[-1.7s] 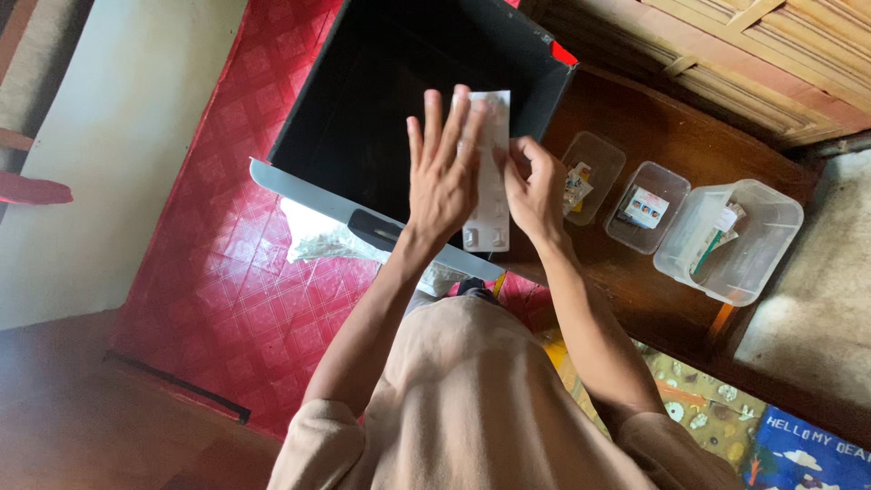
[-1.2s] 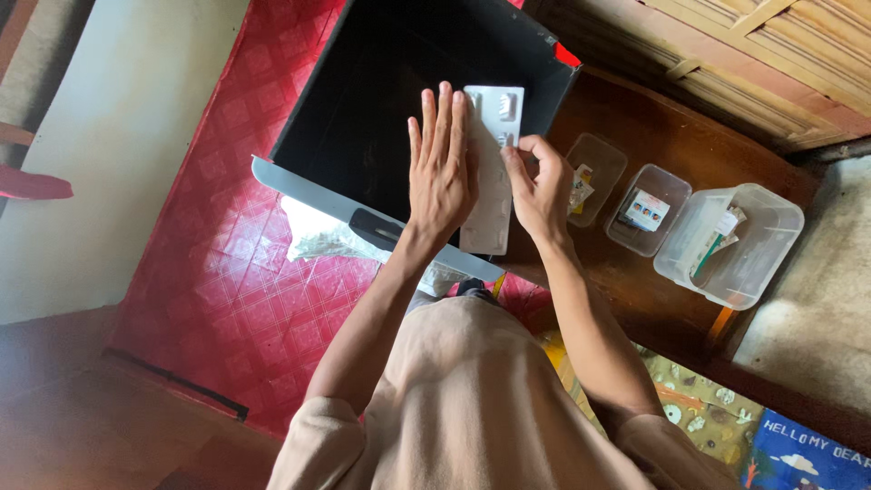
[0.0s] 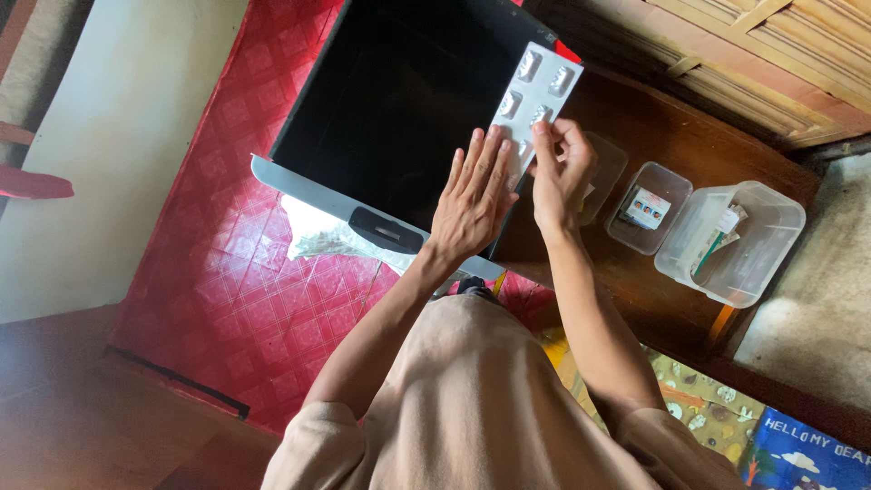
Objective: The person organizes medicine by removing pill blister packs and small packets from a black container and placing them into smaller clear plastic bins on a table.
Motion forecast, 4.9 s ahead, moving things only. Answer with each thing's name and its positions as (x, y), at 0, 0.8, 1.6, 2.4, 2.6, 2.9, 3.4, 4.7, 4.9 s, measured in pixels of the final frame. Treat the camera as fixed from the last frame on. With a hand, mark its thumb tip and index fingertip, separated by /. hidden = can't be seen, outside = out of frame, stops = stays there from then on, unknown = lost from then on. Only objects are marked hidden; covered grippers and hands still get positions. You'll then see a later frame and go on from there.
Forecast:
long silver pill blister pack: (524, 121) (536, 109) (554, 97) (575, 92) (565, 91) (568, 94) (480, 125) (528, 179) (552, 187)
left hand: (513, 195)/(503, 142) (520, 207)/(513, 154) (507, 195)/(483, 146) (502, 203)/(491, 153) (518, 215)/(510, 165) (516, 213)/(517, 173) (486, 157)/(490, 146) (518, 179)/(522, 172) (542, 183)/(547, 176)
right hand: (540, 126)/(533, 135) (554, 116)/(546, 120) (537, 131)/(531, 125) (560, 120)/(554, 113) (550, 122)/(546, 116) (553, 128)/(549, 121) (486, 182)/(491, 148) (537, 205)/(533, 196) (561, 207)/(560, 194)

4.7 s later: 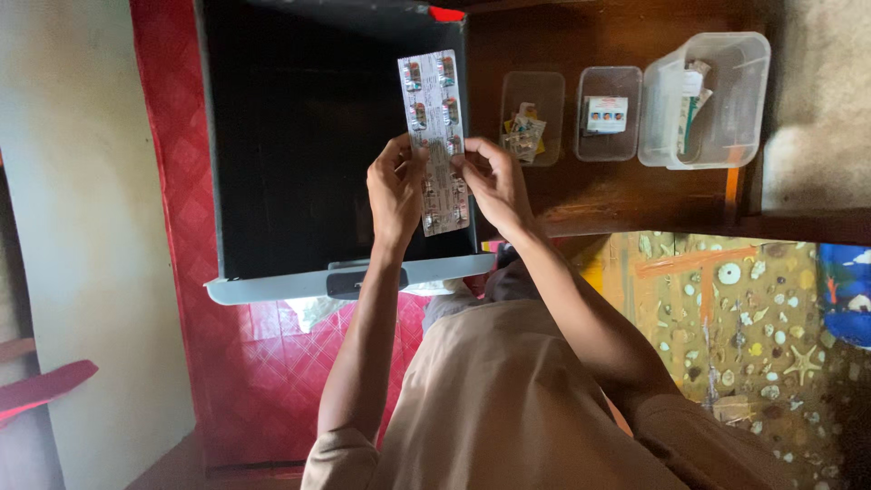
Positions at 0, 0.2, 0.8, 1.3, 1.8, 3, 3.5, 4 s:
long silver pill blister pack: (434, 143) (459, 137) (590, 102) (637, 98) (661, 111) (704, 90) (676, 91) (669, 89)
left hand: (423, 149)/(425, 140) (447, 140)/(449, 130) (582, 103)/(579, 87) (628, 103)/(621, 85) (648, 115)/(645, 100) (703, 102)/(681, 90) (683, 87)/(664, 90) (677, 79)/(653, 94)
right hand: (456, 161)/(449, 155) (479, 151)/(471, 140) (606, 114)/(597, 104) (652, 107)/(643, 96) (677, 119)/(673, 105) (719, 93)/(713, 88) (693, 95)/(686, 90) (668, 96)/(669, 103)

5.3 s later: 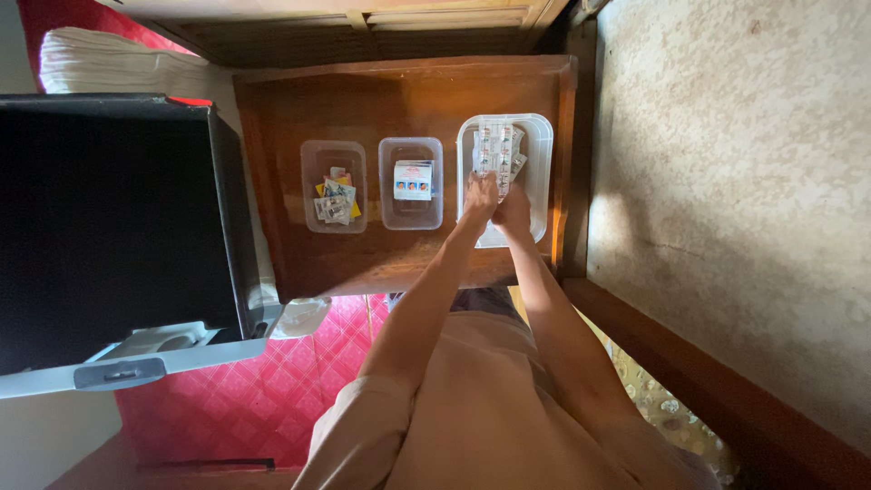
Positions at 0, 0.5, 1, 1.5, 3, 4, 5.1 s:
long silver pill blister pack: (494, 174) (497, 175) (498, 176) (498, 176) (491, 198) (493, 186) (492, 183)
left hand: (492, 175)/(496, 171) (497, 178)/(498, 158) (493, 181)/(497, 159) (491, 176)/(485, 179) (453, 218)/(448, 193) (492, 189)/(463, 185) (486, 188)/(473, 187)
right hand: (487, 195)/(496, 190) (485, 183)/(501, 170) (484, 183)/(503, 173) (483, 183)/(500, 172) (539, 224)/(554, 199) (477, 206)/(495, 193) (480, 203)/(495, 195)

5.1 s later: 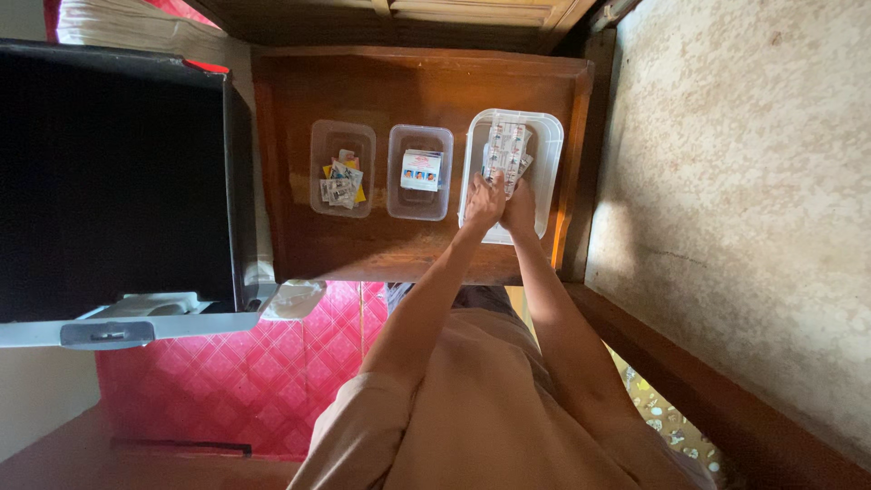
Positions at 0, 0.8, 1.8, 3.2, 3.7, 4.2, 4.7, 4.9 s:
left hand: (496, 176)/(482, 175) (498, 160)/(477, 163) (497, 167)/(477, 171) (500, 173)/(500, 144) (500, 165)/(479, 167) (508, 172)/(487, 165) (487, 187)/(483, 172) (466, 200)/(451, 178)
right hand: (488, 189)/(504, 184) (486, 177)/(506, 167) (486, 180)/(507, 164) (487, 188)/(504, 174) (484, 189)/(505, 172) (494, 197)/(527, 169) (527, 203)/(553, 185) (522, 213)/(552, 192)

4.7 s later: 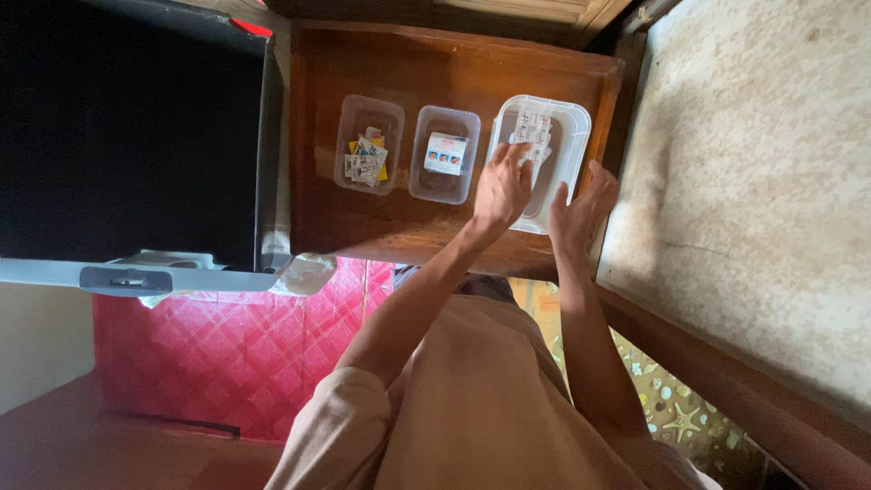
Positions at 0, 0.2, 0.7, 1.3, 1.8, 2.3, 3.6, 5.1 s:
left hand: (528, 159)/(525, 145) (505, 173)/(493, 149) (487, 191)/(478, 183) (485, 199)/(477, 187) (482, 201)/(477, 184) (484, 202)/(476, 186) (484, 193)/(477, 180) (516, 166)/(509, 171)
right hand: (565, 180)/(594, 163) (555, 194)/(588, 175) (559, 203)/(568, 194) (557, 207)/(567, 198) (556, 212)/(565, 200) (553, 213)/(574, 199) (517, 191)/(533, 170) (530, 175)/(537, 164)

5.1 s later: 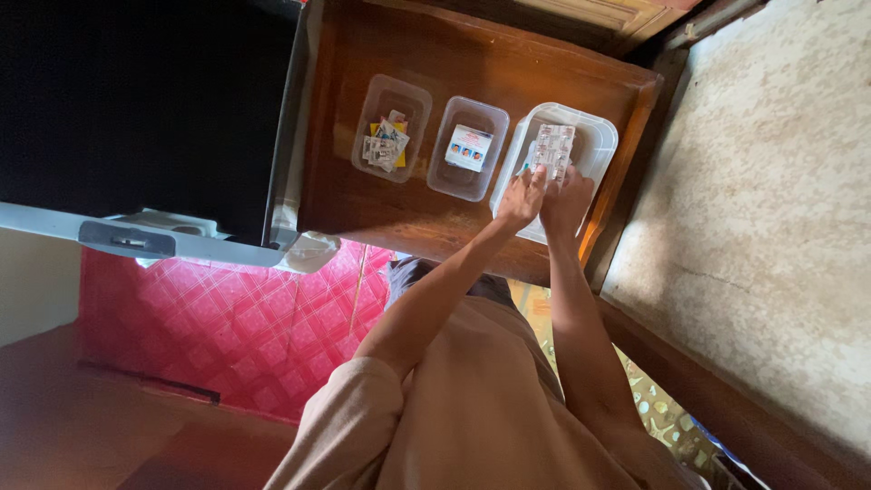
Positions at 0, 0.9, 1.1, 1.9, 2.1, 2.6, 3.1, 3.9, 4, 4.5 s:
long silver pill blister pack: (547, 170) (549, 169) (550, 170) (558, 183) (555, 188) (559, 188) (559, 196) (563, 200) (561, 200) (532, 195)
left hand: (542, 170)/(531, 174) (544, 171)/(531, 181) (543, 172)/(535, 181) (541, 179)/(526, 170) (535, 193)/(534, 179) (542, 198)/(540, 184) (548, 184)/(540, 178) (551, 188)/(545, 173) (549, 188)/(545, 176) (523, 186)/(517, 172)
right hand: (555, 181)/(563, 170) (538, 179)/(550, 182) (539, 178)/(552, 181) (563, 185)/(570, 179) (564, 187)/(570, 181) (568, 177)/(571, 174) (565, 185)/(567, 180) (567, 199)/(563, 198) (568, 201)/(564, 198) (542, 194)/(542, 189)

